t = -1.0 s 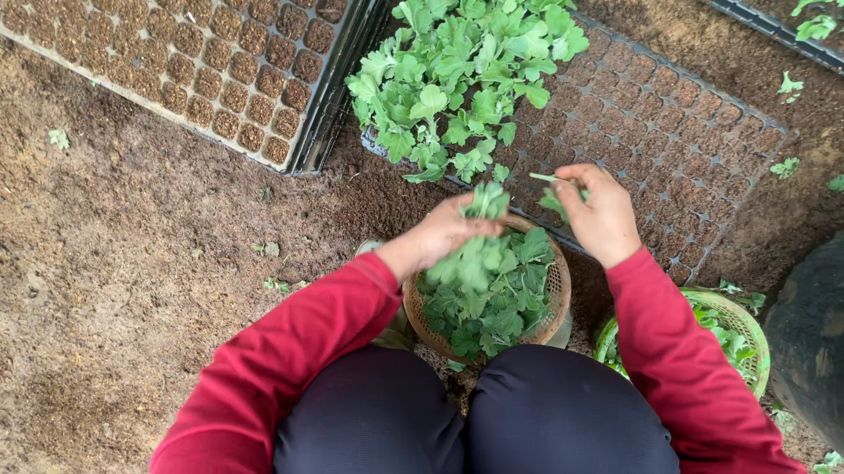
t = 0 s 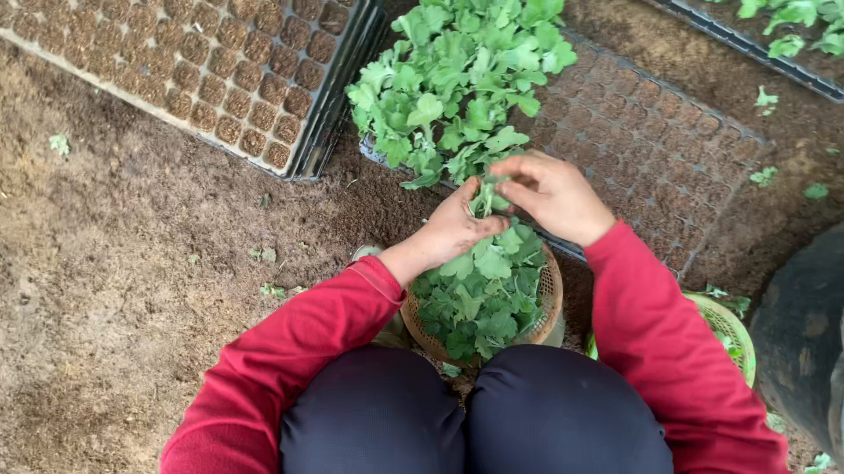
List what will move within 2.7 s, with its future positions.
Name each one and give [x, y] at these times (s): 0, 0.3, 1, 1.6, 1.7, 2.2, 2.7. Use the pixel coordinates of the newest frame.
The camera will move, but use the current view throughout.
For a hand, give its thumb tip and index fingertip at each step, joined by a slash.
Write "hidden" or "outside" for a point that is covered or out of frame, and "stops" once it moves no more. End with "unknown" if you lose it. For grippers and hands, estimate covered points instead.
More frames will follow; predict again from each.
bunch of leafy green cuttings: [481, 240] [475, 244] [485, 251] [457, 231] [457, 235] [447, 273] [418, 249]
single leafy green cutting: [498, 195] [509, 207] [514, 216] [591, 168] [512, 263] [500, 218] [468, 168]
left hand: [508, 223]/[499, 183] [492, 223]/[497, 191] [477, 245]/[496, 172] [468, 220]/[466, 186] [465, 220]/[465, 192] [467, 258]/[466, 254] [430, 228]/[443, 223]
right hand: [505, 186]/[490, 173] [535, 199]/[520, 191] [519, 221]/[501, 207] [588, 178]/[569, 180] [535, 264]/[525, 244] [536, 224]/[537, 218] [473, 183]/[480, 172]

